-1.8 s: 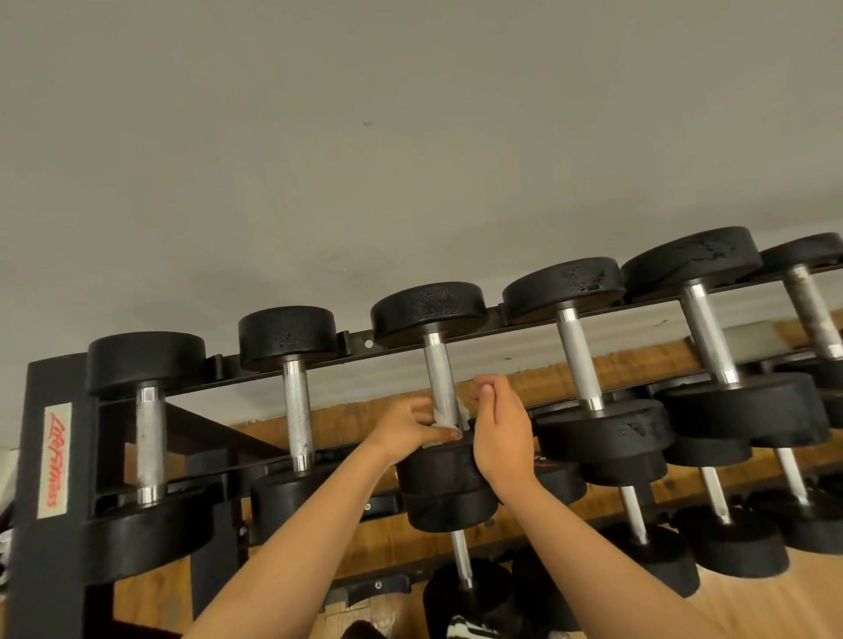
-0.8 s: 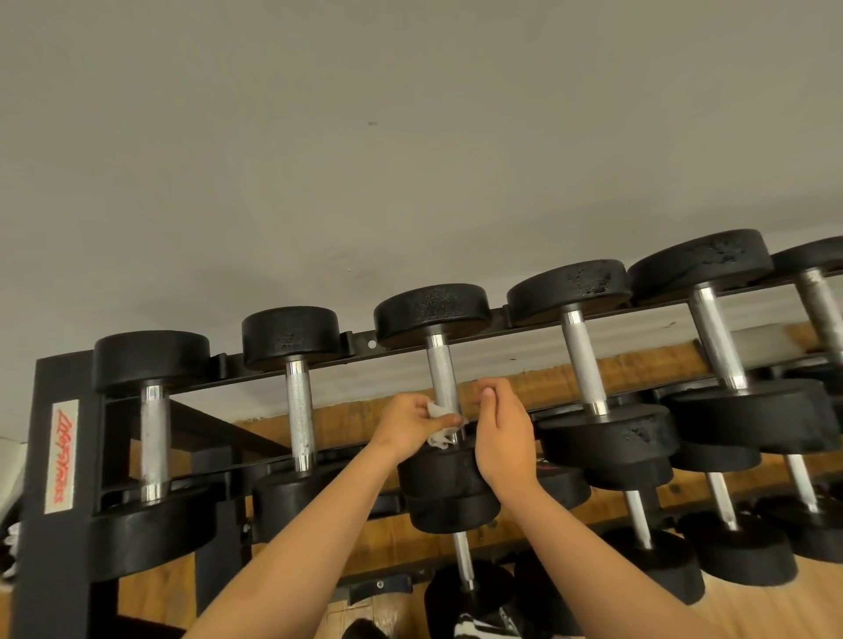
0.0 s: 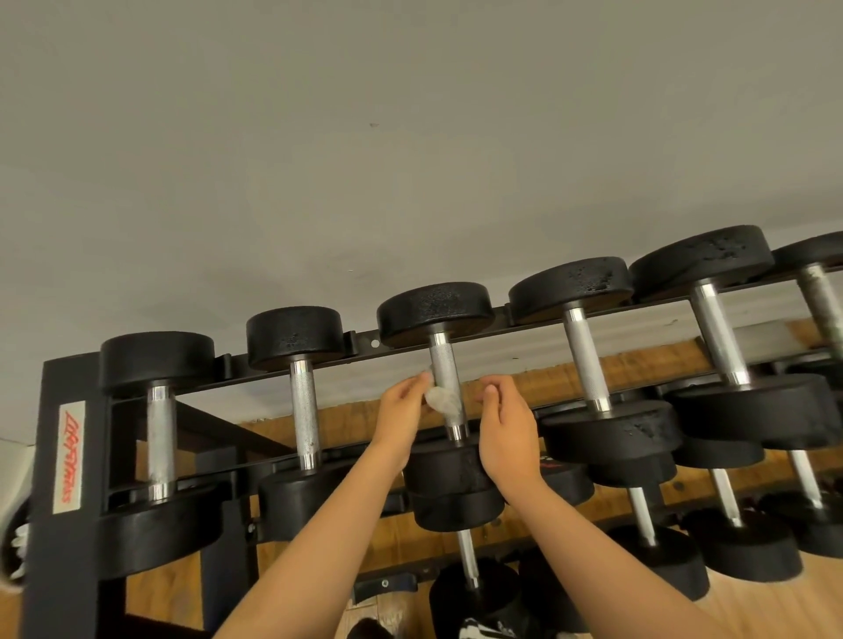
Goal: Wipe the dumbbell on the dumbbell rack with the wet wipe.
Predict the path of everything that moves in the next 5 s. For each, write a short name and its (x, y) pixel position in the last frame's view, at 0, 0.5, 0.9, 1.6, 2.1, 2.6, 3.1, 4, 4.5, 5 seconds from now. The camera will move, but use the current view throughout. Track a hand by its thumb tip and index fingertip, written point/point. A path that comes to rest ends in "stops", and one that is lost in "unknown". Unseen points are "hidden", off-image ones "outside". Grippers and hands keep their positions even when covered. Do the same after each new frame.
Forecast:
white wet wipe: (444, 402) (450, 403) (437, 385) (428, 355) (453, 376) (472, 407) (460, 356) (457, 354) (453, 371) (468, 385)
left hand: (434, 380)/(440, 379) (456, 398)/(451, 394) (438, 370)/(440, 391) (441, 344)/(445, 365) (442, 360)/(445, 361) (451, 396)/(441, 393) (421, 415)/(422, 412) (424, 418)/(435, 418) stops
right hand: (489, 387)/(479, 382) (488, 386)/(478, 383) (488, 386)/(477, 383) (487, 385)/(476, 383) (487, 384)/(475, 385) (475, 399)/(473, 390) (460, 345)/(453, 353) (451, 339)/(449, 344) (441, 356)/(444, 353) (453, 371)/(454, 365)

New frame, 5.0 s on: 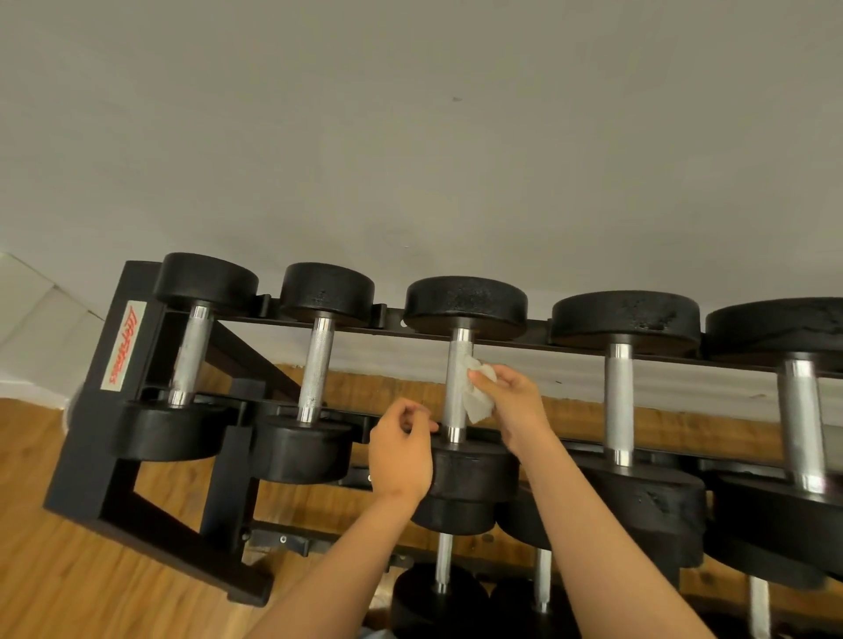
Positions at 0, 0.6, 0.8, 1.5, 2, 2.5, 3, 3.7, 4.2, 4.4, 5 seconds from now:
white wet wipe: (478, 390) (479, 410) (466, 419) (457, 426) (482, 444) (476, 460) (505, 487) (507, 486) (497, 508) (498, 511) (437, 476)
left hand: (420, 410)/(433, 417) (419, 412)/(431, 419) (419, 410)/(431, 418) (420, 412)/(432, 420) (419, 411)/(433, 424) (418, 412)/(433, 425) (415, 411)/(433, 425) (415, 410)/(431, 422) (415, 409)/(430, 421) (414, 410)/(430, 420) (395, 442)/(389, 401)
right hand: (466, 372)/(470, 366) (462, 391)/(466, 390) (451, 412)/(459, 409) (447, 434)/(463, 415) (486, 459)/(484, 422) (473, 500)/(484, 445) (506, 498)/(524, 456) (467, 504)/(522, 441) (465, 515)/(515, 458) (460, 517)/(528, 460) (450, 496)/(457, 432)

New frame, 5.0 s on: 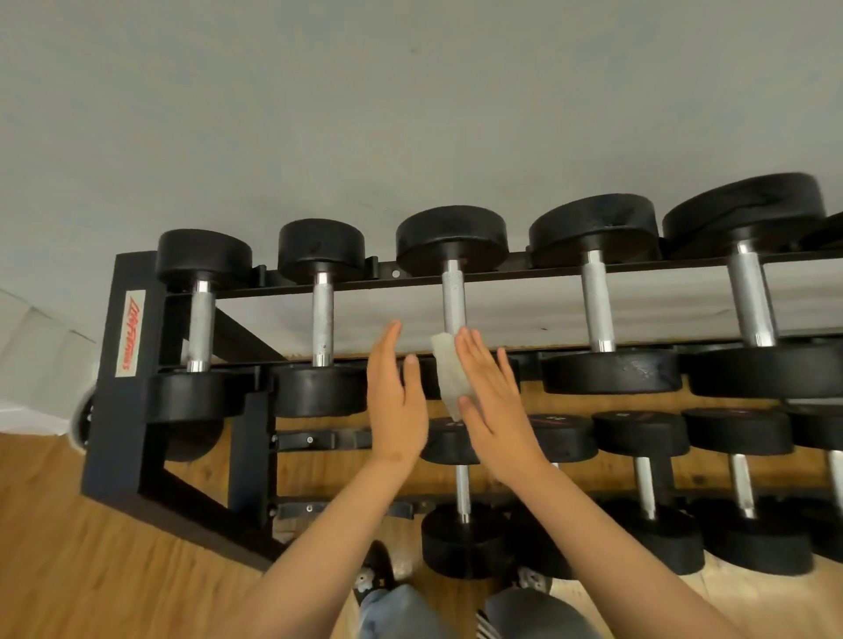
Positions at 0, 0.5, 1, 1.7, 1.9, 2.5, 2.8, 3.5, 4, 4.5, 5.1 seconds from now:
white wet wipe: (450, 372) (465, 369) (452, 371) (422, 367) (409, 371) (403, 363) (410, 357) (598, 324) (608, 335) (618, 345) (588, 351)
left hand: (409, 353)/(398, 321) (467, 368)/(438, 331) (436, 354)/(410, 324) (428, 369)/(399, 343) (417, 376)/(394, 349) (398, 377)/(405, 368) (423, 382)/(399, 349) (583, 353)/(587, 303) (653, 368)/(642, 318) (638, 374)/(597, 332) (600, 369)/(564, 332)
right hand: (463, 387)/(462, 332) (489, 327)/(483, 303) (477, 325)/(472, 306) (481, 326)/(478, 308) (482, 327)/(479, 308) (484, 329)/(478, 311) (482, 329)/(476, 312) (635, 360)/(629, 328) (700, 326)/(689, 304) (646, 316)/(630, 313) (654, 315)/(632, 312)

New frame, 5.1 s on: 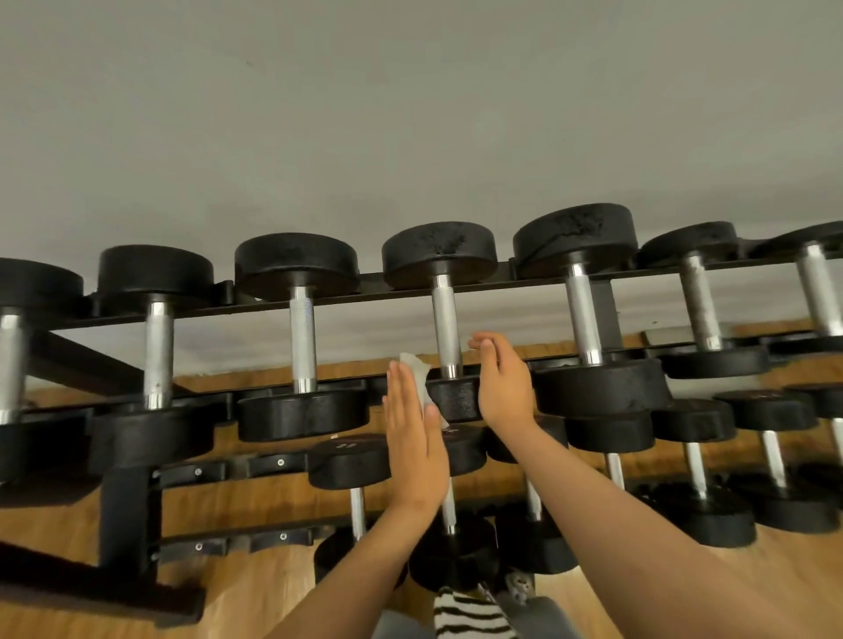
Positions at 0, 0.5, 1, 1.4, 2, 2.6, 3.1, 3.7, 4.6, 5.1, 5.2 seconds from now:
white wet wipe: (419, 382) (407, 402) (403, 414) (407, 411) (481, 382) (473, 385) (493, 383) (510, 391) (509, 379) (474, 303) (458, 308)
left hand: (428, 401)/(398, 363) (471, 436)/(386, 375) (465, 448)/(399, 380) (477, 456)/(395, 381) (521, 477)/(483, 377) (444, 382)/(401, 337) (442, 350)/(409, 324) (441, 353)/(416, 330) stops
right hand: (487, 342)/(473, 337) (490, 343)/(473, 337) (492, 342)/(472, 339) (492, 343)/(472, 340) (493, 350)/(474, 349) (468, 394)/(476, 352) (485, 398)/(509, 355) (473, 430)/(518, 353) (493, 412)/(509, 365) (491, 289)/(464, 292) (471, 284)/(447, 288)

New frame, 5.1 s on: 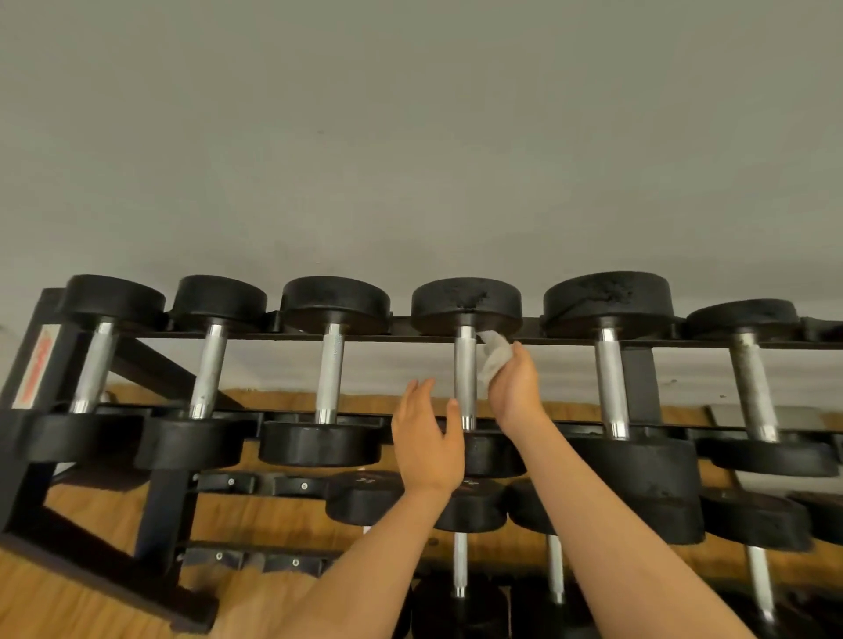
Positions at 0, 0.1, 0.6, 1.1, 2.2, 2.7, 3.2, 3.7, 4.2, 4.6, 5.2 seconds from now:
white wet wipe: (494, 356) (477, 359) (457, 349) (466, 348) (461, 350) (464, 363) (465, 381) (476, 398) (473, 411) (479, 410) (473, 347)
left hand: (450, 398)/(432, 376) (451, 398)/(436, 379) (452, 399)/(444, 388) (454, 399)/(448, 389) (455, 401)/(447, 390) (453, 401)/(448, 392) (455, 403)/(451, 395) (453, 403)/(450, 398) (450, 403)/(442, 393) (449, 404)/(435, 389) (451, 403)/(437, 388)
right hand: (510, 344)/(486, 344) (491, 337)/(469, 338) (459, 330)/(451, 341) (472, 330)/(462, 343) (466, 326)/(465, 350) (466, 346)/(462, 362) (460, 359)/(456, 369) (469, 379)/(471, 403) (454, 417)/(461, 414) (467, 423)/(473, 412) (469, 329)/(473, 334)

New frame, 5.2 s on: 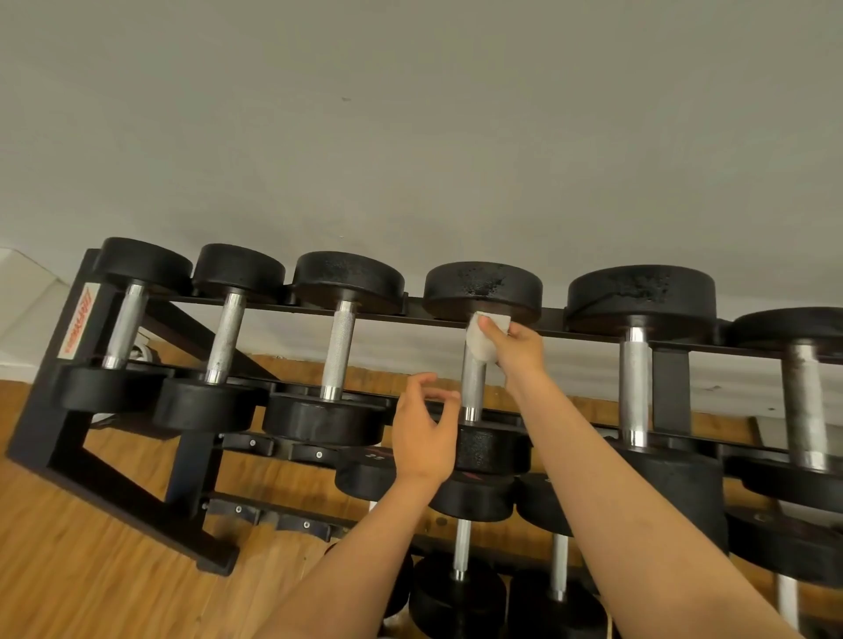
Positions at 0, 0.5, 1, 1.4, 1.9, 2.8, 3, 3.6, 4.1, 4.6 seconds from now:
white wet wipe: (485, 336) (488, 400) (454, 391) (419, 380) (465, 405) (471, 394) (468, 407) (470, 405) (463, 393) (475, 382)
left hand: (454, 393)/(441, 377) (456, 391)/(447, 381) (434, 369)/(441, 376) (402, 355)/(402, 368) (476, 401)/(476, 409) (481, 399)/(464, 391) (475, 409)/(458, 393) (475, 413)/(460, 396) (473, 391)/(462, 386) (488, 376)/(476, 382)
right hand: (482, 318)/(486, 323) (472, 402)/(486, 394) (450, 366)/(438, 363) (491, 367)/(481, 384) (501, 367)/(485, 385) stops

